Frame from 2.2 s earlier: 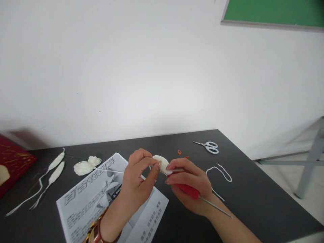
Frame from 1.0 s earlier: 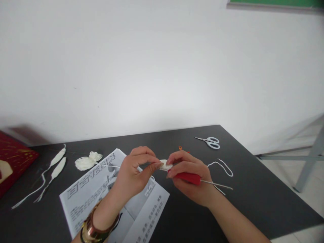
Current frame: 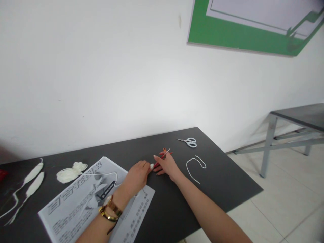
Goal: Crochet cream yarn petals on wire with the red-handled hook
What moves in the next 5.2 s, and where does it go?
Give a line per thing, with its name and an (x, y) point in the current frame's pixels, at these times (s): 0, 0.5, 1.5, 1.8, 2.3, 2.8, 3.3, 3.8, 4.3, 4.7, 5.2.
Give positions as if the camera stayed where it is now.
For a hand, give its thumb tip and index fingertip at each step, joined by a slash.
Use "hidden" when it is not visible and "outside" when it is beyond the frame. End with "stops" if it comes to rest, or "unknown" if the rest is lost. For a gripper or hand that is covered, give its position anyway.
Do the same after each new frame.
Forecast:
left hand: (149, 169)/(150, 173) (152, 169)/(152, 173) (150, 161)/(150, 172) (148, 173)/(148, 174) (147, 175)/(146, 180) (144, 180)/(142, 183) (153, 172)/(150, 171) (152, 171)/(152, 173) (152, 169)/(151, 173) stops
right hand: (154, 155)/(158, 155) (174, 151)/(176, 151) (188, 147)/(190, 143) (188, 147)/(188, 143) (151, 176)/(148, 171) (152, 170)/(150, 172) (152, 169)/(150, 171) (165, 153)/(161, 150) (194, 151)/(193, 146) (192, 149)/(192, 144) (189, 147)/(193, 146)

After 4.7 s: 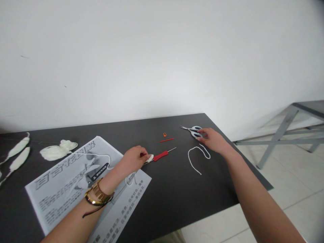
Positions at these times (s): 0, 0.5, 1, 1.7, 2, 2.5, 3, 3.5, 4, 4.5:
pale blue-grey scissors: (194, 131) (193, 132) (189, 134) (168, 162) (165, 164) (165, 163) stops
right hand: (198, 137)/(198, 132) (195, 135)/(199, 134) (194, 137)/(193, 131) (176, 166)/(171, 158) (171, 166)/(168, 161) (171, 165)/(168, 160) (169, 165)/(166, 159) stops

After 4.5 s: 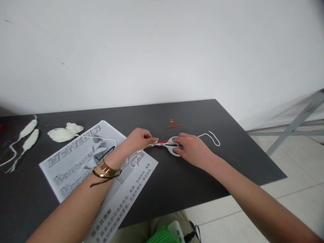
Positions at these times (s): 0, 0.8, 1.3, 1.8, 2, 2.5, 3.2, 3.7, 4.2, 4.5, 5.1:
pale blue-grey scissors: (171, 145) (170, 145) (170, 145) (169, 145) (169, 146) (167, 145) (165, 146) stops
right hand: (175, 148)/(171, 143) (173, 148)/(171, 142) (173, 148)/(172, 144) (173, 148)/(172, 144) (172, 149)/(171, 144) (170, 150)/(170, 144) (168, 151)/(169, 145) stops

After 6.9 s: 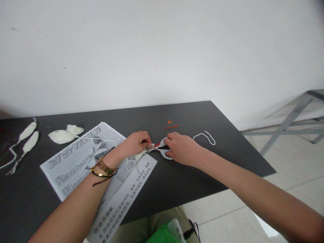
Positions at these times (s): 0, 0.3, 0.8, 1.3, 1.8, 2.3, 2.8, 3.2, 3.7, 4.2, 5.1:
red-handled crochet hook: (158, 145) (158, 145) (158, 145) (158, 145) (158, 145) (158, 145) (158, 145) (158, 145) (166, 150) (167, 152) (170, 96)
cream crocheted petal on wire: (143, 152) (143, 152) (143, 154) (143, 155) (143, 156) (145, 153) (145, 152) (145, 152) (147, 149) (152, 143) (153, 138)
pale blue-grey scissors: (162, 148) (162, 149) (160, 149) (160, 150) (159, 150) (173, 147) (202, 123) (199, 121) (203, 122) stops
left hand: (151, 144)/(149, 147) (151, 144)/(149, 148) (152, 144)/(150, 148) (152, 144)/(150, 148) (151, 144)/(150, 148) (153, 141)/(150, 144) (151, 126)/(148, 126) unknown
right hand: (167, 153)/(166, 146) (167, 152)/(166, 146) (166, 155)/(166, 147) (166, 155)/(166, 147) (166, 156)/(165, 148) (180, 153)/(178, 143) (205, 125)/(208, 124) (202, 125)/(205, 123) (165, 149)/(162, 144) (169, 144)/(167, 143) (153, 120)/(154, 123)

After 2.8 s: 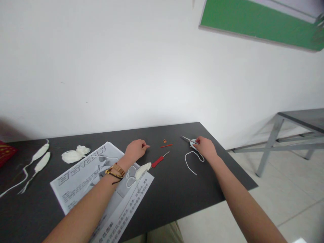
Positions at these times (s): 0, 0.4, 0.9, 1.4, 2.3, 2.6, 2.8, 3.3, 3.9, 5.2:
red-handled crochet hook: (157, 161) (157, 161) (159, 163) (159, 163) (160, 133) (164, 134) (166, 134) (178, 131) (172, 133) (168, 140)
cream crocheted petal on wire: (143, 170) (143, 170) (145, 167) (149, 161) (150, 156) (155, 157) (155, 159) (158, 148) (158, 155) (153, 153)
right hand: (195, 144)/(197, 142) (192, 143)/(194, 142) (160, 166)/(158, 161) (164, 161)/(162, 160) (151, 141)/(151, 144) (154, 144)/(155, 145) (154, 145)/(157, 146) (163, 137)/(165, 140) (159, 143)/(162, 144) (157, 143)/(158, 145)

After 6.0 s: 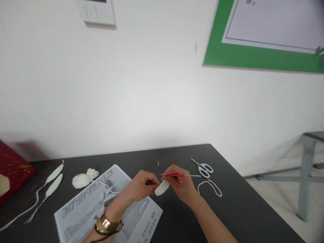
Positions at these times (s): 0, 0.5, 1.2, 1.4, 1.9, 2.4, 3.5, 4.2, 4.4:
red-handled crochet hook: (175, 175) (173, 174) (176, 178) (179, 175) (182, 173) (178, 179) (188, 170) (183, 176) (184, 174)
cream crocheted petal on wire: (162, 188) (160, 185) (161, 186) (163, 182) (166, 186) (164, 187) (169, 172) (167, 175) (167, 176)
left hand: (162, 187)/(160, 188) (164, 180)/(161, 185) (157, 184)/(154, 190) (154, 183)/(150, 191) (137, 179)/(129, 192) (153, 187)/(149, 195) (150, 173)/(141, 181) (137, 177)/(136, 183) (139, 173)/(136, 180)
right hand: (165, 175)/(163, 178) (162, 176)/(161, 175) (162, 177)/(162, 175) (165, 174)/(165, 173) (165, 177)/(167, 175) (165, 178)/(164, 178) (172, 166)/(173, 165) (170, 170)/(168, 169) (170, 170)/(169, 168)

